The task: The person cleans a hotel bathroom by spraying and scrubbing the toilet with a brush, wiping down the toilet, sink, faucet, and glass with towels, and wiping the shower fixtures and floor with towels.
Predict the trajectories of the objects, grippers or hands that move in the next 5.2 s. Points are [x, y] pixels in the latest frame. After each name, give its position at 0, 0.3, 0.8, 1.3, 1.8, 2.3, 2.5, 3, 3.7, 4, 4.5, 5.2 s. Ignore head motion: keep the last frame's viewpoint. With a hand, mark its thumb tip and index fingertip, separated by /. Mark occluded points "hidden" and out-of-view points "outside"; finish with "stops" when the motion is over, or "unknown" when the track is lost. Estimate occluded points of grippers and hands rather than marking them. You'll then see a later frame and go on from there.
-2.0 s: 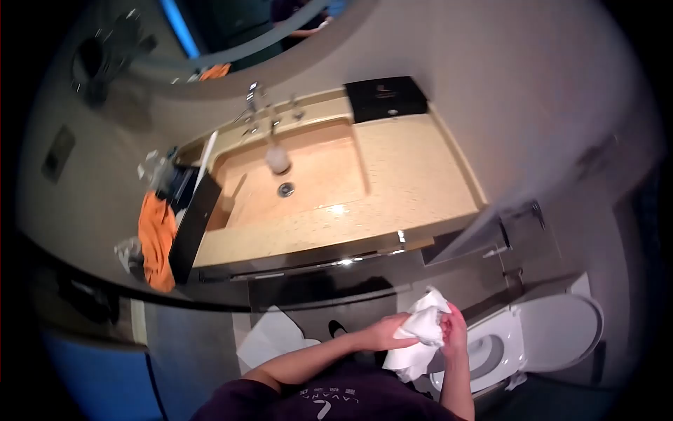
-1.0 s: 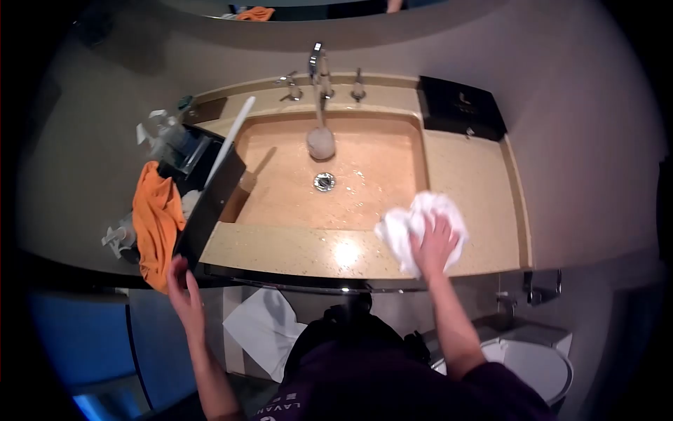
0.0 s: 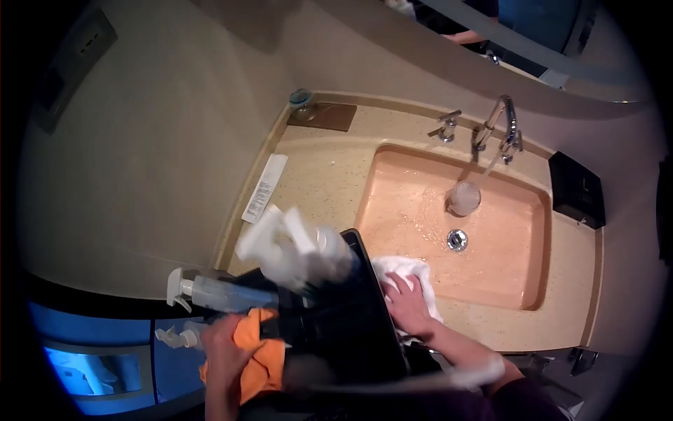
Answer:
white towel: [408, 286] [347, 245] [318, 236] [318, 236] [318, 236] [311, 206] [340, 186] outside outside outside outside outside
black cleaning caddy with spray bottles, brush and orange cloth: [316, 321] [287, 310] [282, 300] [276, 292] [278, 291] [284, 288] [281, 283] [275, 275] hidden hidden hidden [281, 243]
long white packet: [265, 188] [265, 188] [265, 188] [264, 188] [263, 183] [325, 162] [363, 148] hidden outside outside outside hidden
left hand: [265, 336]/[249, 321] [242, 341]/[225, 330] [229, 331]/[222, 326] [230, 316]/[222, 311] [230, 319]/[222, 314] [230, 315]/[217, 306] [226, 303]/[212, 297] [251, 284]/[216, 280] outside outside outside outside
right hand: [385, 309]/[376, 296] [341, 257]/[328, 236] [324, 163]/[324, 157] [269, 190]/[269, 187] [265, 188]/[270, 184] [325, 185]/[324, 178] [356, 155]/[360, 150] [588, 400]/[594, 378] outside outside outside outside

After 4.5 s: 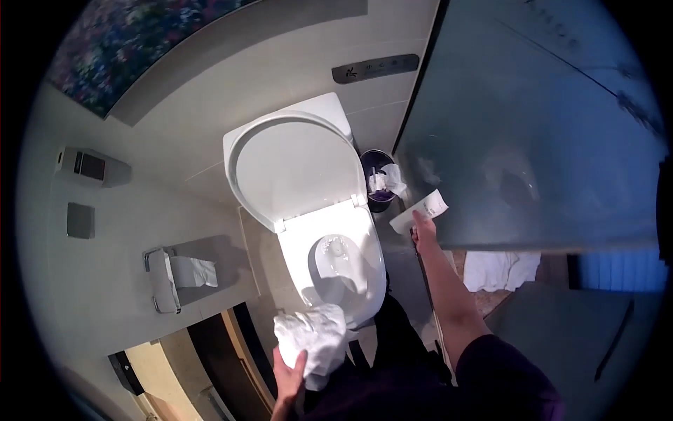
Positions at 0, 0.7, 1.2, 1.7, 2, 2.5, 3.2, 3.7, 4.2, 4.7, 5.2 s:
white towel: [312, 341] [316, 303] outside outside outside hidden outside outside outside outside outside
left hand: [304, 354]/[289, 343] [311, 340]/[305, 333] outside outside outside unknown
right hand: [415, 210]/[415, 217] [360, 251]/[357, 257] [248, 393]/[240, 376] outside outside outside outside outside/[178, 420] outside outside outside

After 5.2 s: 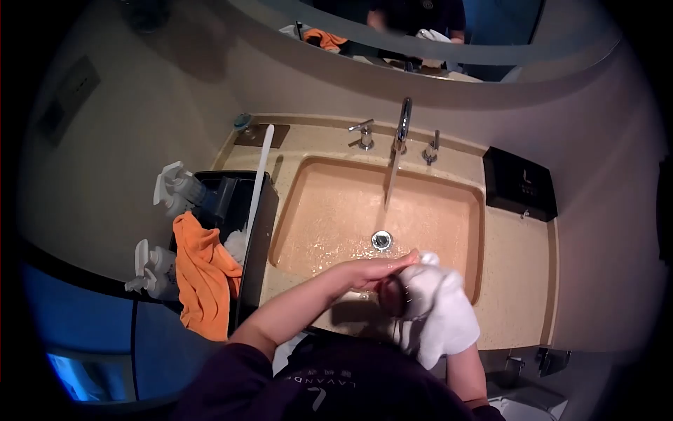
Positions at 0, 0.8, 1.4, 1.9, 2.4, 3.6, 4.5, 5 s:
white towel: [440, 314] [504, 354] [432, 349] [382, 323] [370, 319] [320, 331] [323, 272] [347, 281]
clear drinking glass: [408, 293] [587, 292] hidden hidden [371, 289] [315, 322] [261, 238] [265, 123]
left hand: [417, 268]/[424, 284] [347, 360]/[345, 337] [413, 345]/[410, 309] [375, 292]/[374, 281] [352, 305]/[349, 278] [308, 324]/[299, 308] [257, 262]/[263, 218] [269, 124]/[264, 104]
right hand: [439, 290]/[427, 263] [603, 332]/[604, 304] [418, 353]/[425, 328] [368, 339]/[375, 328] [361, 342]/[364, 328] [324, 330]/[318, 332] [317, 279]/[326, 250] [358, 276]/[365, 265]

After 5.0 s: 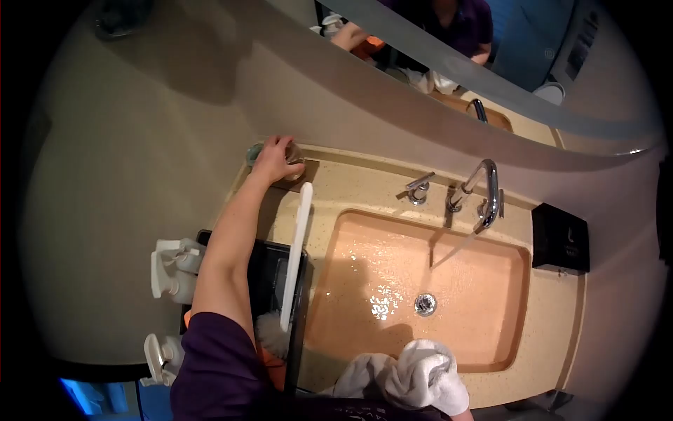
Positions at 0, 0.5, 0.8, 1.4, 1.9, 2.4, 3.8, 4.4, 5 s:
white towel: [408, 379] [440, 383] [477, 385] [572, 387] [565, 381] [573, 351] [448, 270] [510, 390] outside
chrome faucet handle: [419, 188] [419, 188] [419, 188] [419, 188] [419, 188] [426, 188] [425, 187] [485, 240] [485, 240]
left hand: [298, 167]/[289, 137] [370, 202]/[367, 188] [445, 416]/[451, 381] [571, 392]/[558, 365] [481, 198]/[477, 194] [422, 188]/[419, 180] [421, 190]/[420, 176] [436, 297]/[433, 278] outside
right hand: [422, 376]/[426, 361] [467, 376]/[470, 348] [475, 383]/[495, 359] [581, 393]/[585, 378] [573, 362]/[577, 346] [603, 355]/[603, 342] [471, 241]/[462, 233] [525, 397]/[525, 388] outside

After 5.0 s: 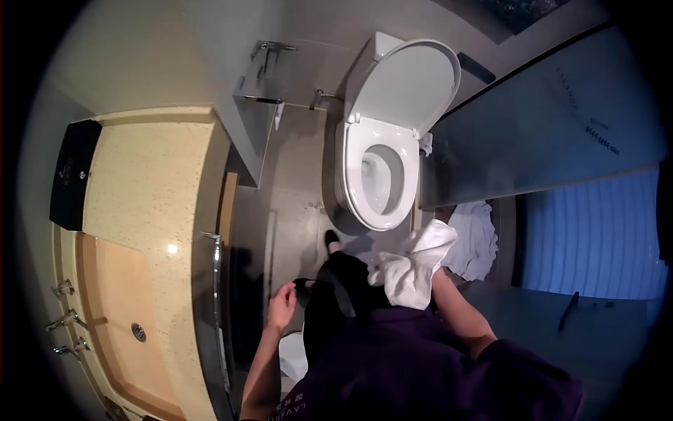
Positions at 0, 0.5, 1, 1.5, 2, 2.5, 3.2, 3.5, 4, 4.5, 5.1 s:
white towel: [413, 268] [433, 221] [376, 130] [406, 190] [408, 180] [357, 126] [354, 129] [428, 68] [408, 114] [419, 131] [369, 111]
white toilet lid: [410, 86] [410, 86] [410, 86] [410, 86] [410, 86] [410, 86] [410, 86] [410, 86] [410, 86] [415, 76] [378, 185]
left hand: [292, 293]/[292, 286] [352, 299]/[336, 296] [410, 273]/[385, 270] [410, 263]/[385, 263] [410, 262]/[386, 260] [410, 265]/[386, 265] [407, 259]/[384, 260] [405, 257]/[383, 257] [404, 258]/[382, 259] [413, 38]/[404, 42] [378, 206]/[358, 211]
right hand: [416, 247]/[404, 245] [437, 213]/[434, 213] [363, 131]/[370, 125] [411, 184]/[402, 181] [422, 184]/[417, 180] [354, 143]/[350, 130] [356, 124]/[353, 122] [436, 78]/[442, 68] [413, 117]/[410, 114] [430, 141]/[425, 132] [374, 125]/[372, 114]

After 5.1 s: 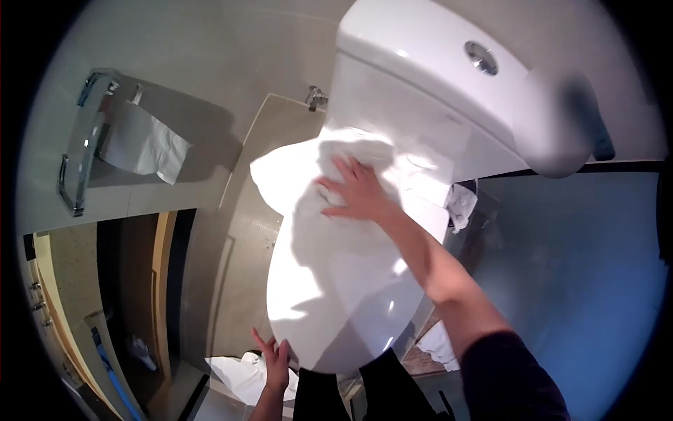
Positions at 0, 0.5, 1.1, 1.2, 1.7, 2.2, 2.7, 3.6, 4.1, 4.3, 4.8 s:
white towel: [326, 168] [407, 185] [434, 186] [450, 203] [350, 244] [296, 334] [395, 281] [292, 211] [311, 143] [353, 180] [399, 246]
white toilet lid: [347, 268] [354, 252] [350, 274] [350, 280] [465, 108] [391, 159] stops
white toilet seat: hidden hidden hidden hidden [453, 120] [395, 162] stops
left hand: [285, 344]/[264, 331] [289, 315]/[289, 317] [277, 352]/[284, 355] [270, 360]/[276, 367] [344, 21]/[380, 43] [284, 401]/[287, 402] [309, 400]/[298, 398] [307, 393]/[295, 393] [312, 392]/[301, 393] stops
right hand: [327, 202]/[329, 176] [396, 180]/[410, 181] [414, 193]/[422, 179] [436, 197]/[445, 191] [352, 213]/[377, 193] [310, 345]/[300, 330] [385, 301]/[383, 286] [300, 223]/[301, 210] [317, 168]/[300, 154] [367, 213]/[351, 201] [391, 280]/[393, 257]

